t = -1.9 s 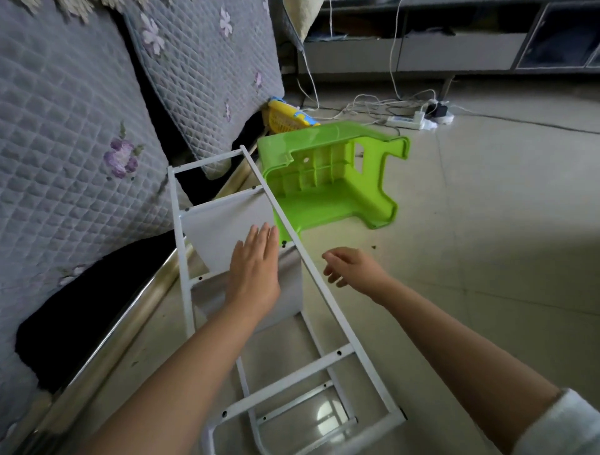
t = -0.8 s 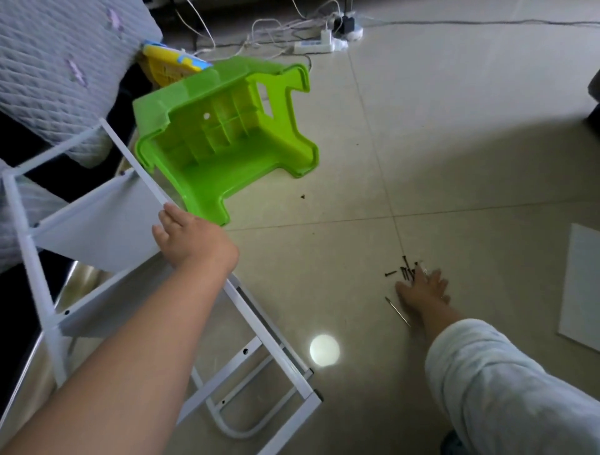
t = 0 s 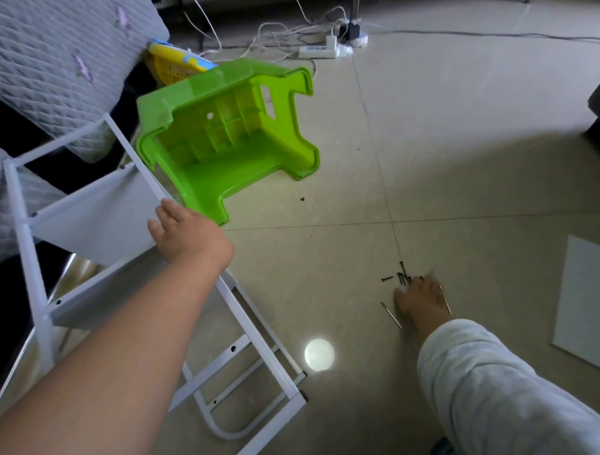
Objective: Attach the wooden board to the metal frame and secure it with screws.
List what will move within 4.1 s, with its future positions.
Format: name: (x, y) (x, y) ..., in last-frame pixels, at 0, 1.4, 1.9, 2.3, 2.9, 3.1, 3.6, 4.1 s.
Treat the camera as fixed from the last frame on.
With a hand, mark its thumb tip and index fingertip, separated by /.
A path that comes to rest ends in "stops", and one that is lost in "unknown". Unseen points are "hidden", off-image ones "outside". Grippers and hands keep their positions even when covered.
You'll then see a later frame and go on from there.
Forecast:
clear-handled screwdriver: (399, 325) hidden (393, 316) (326, 316) (330, 322) stops
bunch of black screws: (404, 277) (352, 291) stops
left hand: (210, 239)/(175, 204) (216, 241)/(185, 210) (218, 244)/(192, 212) (225, 243)/(201, 223) (193, 211)/(166, 195) (130, 273)/(123, 278) (110, 290)/(118, 287) (127, 272)/(120, 275)
right hand: (401, 287)/(421, 277) (369, 286)/(393, 277) (403, 328)/(402, 324) (340, 324)/(335, 314) (293, 257)/(302, 257) (213, 235)/(213, 231) (168, 237)/(169, 234) (293, 272)/(293, 273)

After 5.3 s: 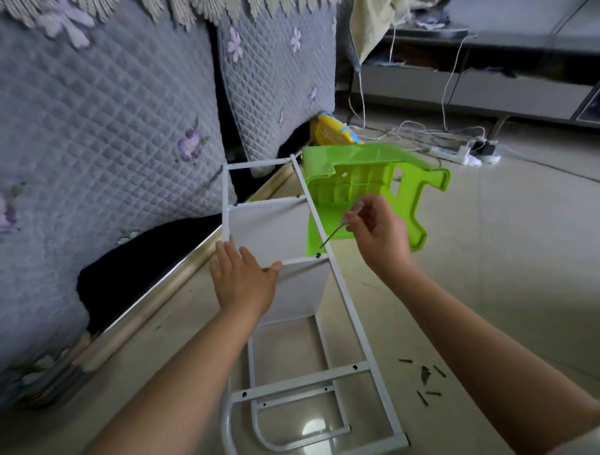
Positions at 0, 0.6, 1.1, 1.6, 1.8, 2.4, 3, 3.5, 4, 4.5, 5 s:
clear-handled screwdriver: (342, 224) (334, 230) (333, 234) (332, 234) (333, 230) (325, 233) (313, 245) (331, 233) stops
left hand: (275, 258)/(238, 240) (268, 259)/(233, 241) (265, 259)/(233, 243) (265, 260)/(233, 243) (265, 259)/(233, 242) (266, 259)/(233, 242) (268, 257)/(234, 240) (268, 255)/(235, 242) (269, 255)/(242, 249) (272, 257)/(248, 254) (273, 260)/(248, 254)
right hand: (350, 212)/(354, 210) (337, 219)/(340, 218) (336, 223)/(340, 222) (336, 223)/(339, 222) (336, 220)/(340, 217) (324, 215)/(324, 200) (305, 219)/(305, 216) (331, 223)/(332, 218) (335, 219)/(333, 219) (335, 223)/(350, 223) (327, 218)/(338, 220)

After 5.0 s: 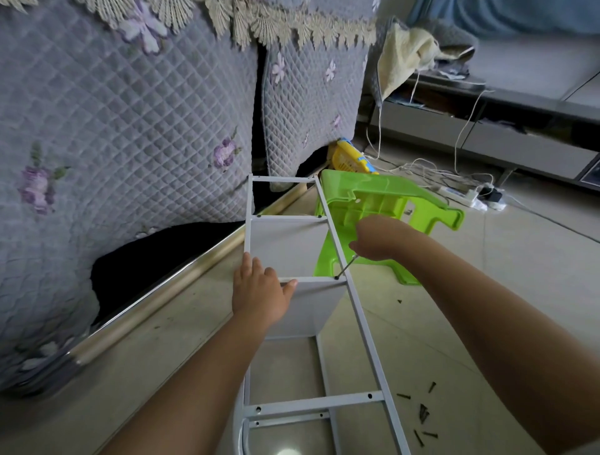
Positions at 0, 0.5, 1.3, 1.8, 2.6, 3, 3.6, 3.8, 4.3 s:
clear-handled screwdriver: (355, 257) (353, 256) (350, 260) (353, 261) (368, 211) (338, 196) (336, 198) stops
left hand: (293, 274)/(267, 265) (293, 273)/(267, 266) (291, 276)/(265, 263) (285, 270)/(250, 248) (278, 237)/(249, 225) (275, 231)/(249, 211) stops
right hand: (353, 241)/(363, 244) (357, 242)/(360, 248) (349, 242)/(354, 243) (363, 244)/(371, 255) (362, 202)/(361, 209) (340, 175)/(343, 190) (336, 179)/(338, 192) (335, 177)/(337, 190) (331, 179)/(334, 192)

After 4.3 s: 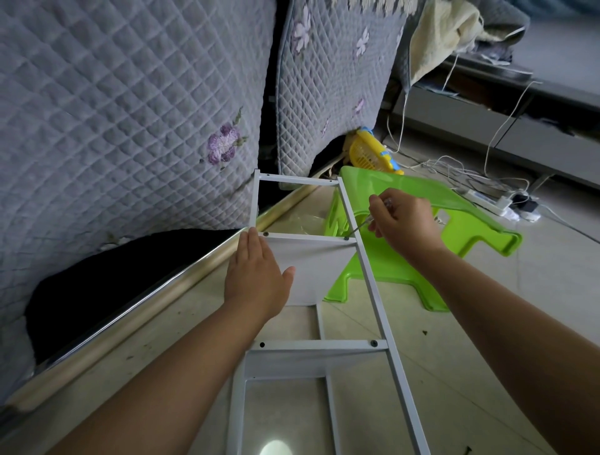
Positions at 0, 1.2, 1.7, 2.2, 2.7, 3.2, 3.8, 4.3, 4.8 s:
clear-handled screwdriver: (370, 219) (369, 217) (370, 222) (363, 213) (357, 219) (366, 220) stops
left hand: (291, 260)/(255, 227) (291, 260)/(256, 226) (290, 260)/(256, 226) (290, 264)/(256, 226) (289, 267)/(257, 226) (285, 274)/(257, 228) stops
right hand: (371, 193)/(372, 210) (369, 196)/(372, 212) (370, 202)/(372, 216) (365, 184)/(361, 189) (352, 194)/(364, 203) (373, 200)/(389, 214) (368, 200)/(377, 201) (370, 204)/(361, 202) (372, 186)/(385, 203)

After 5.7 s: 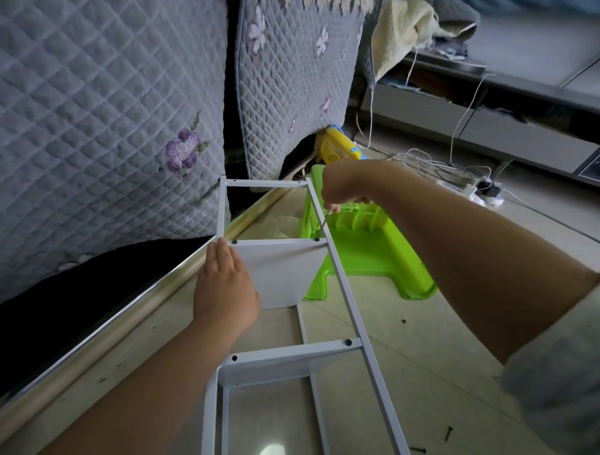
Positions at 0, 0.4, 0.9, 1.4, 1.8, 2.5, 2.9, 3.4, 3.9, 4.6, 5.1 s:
clear-handled screwdriver: (326, 216) (333, 219) (326, 227) (326, 223) (327, 224) (330, 225) (265, 225) (253, 226) (248, 221) stops
left hand: (251, 278)/(224, 234) (253, 278)/(226, 233) (253, 278)/(224, 234) (253, 280)/(223, 237) (255, 278)/(223, 234) (252, 273)/(225, 231) (223, 268)/(216, 233) stops
right hand: (331, 201)/(342, 213) (339, 206)/(354, 216) (336, 211)/(338, 210) (326, 211)/(338, 214) (334, 201)/(334, 204) (346, 209)/(345, 210) (260, 218)/(273, 222) (246, 219)/(257, 218) (240, 214)/(250, 214) stops

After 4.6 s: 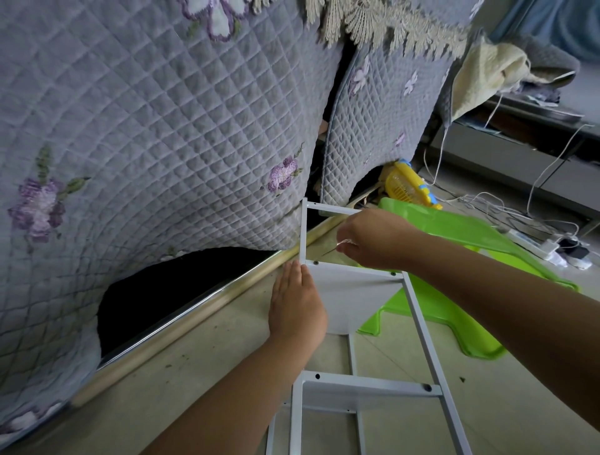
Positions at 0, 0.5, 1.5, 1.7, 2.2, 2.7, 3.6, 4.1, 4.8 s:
clear-handled screwdriver: (337, 245) (336, 243) (328, 235) (334, 235) (333, 249) (332, 245) (341, 248) (452, 312) (492, 408)
left hand: (304, 285)/(300, 249) (304, 288)/(299, 249) (302, 288)/(298, 249) (303, 288)/(299, 250) (302, 287)/(298, 252) (305, 288)/(301, 253) (303, 288)/(300, 257) (320, 279)/(318, 249) (380, 312)/(375, 285)
right hand: (333, 239)/(337, 239) (331, 239)/(334, 238) (325, 222)/(335, 227) (337, 218)/(348, 229) (335, 238)/(340, 240) (339, 234)/(347, 244) (351, 237)/(362, 252) (454, 310)/(463, 331) (495, 420)/(497, 432)

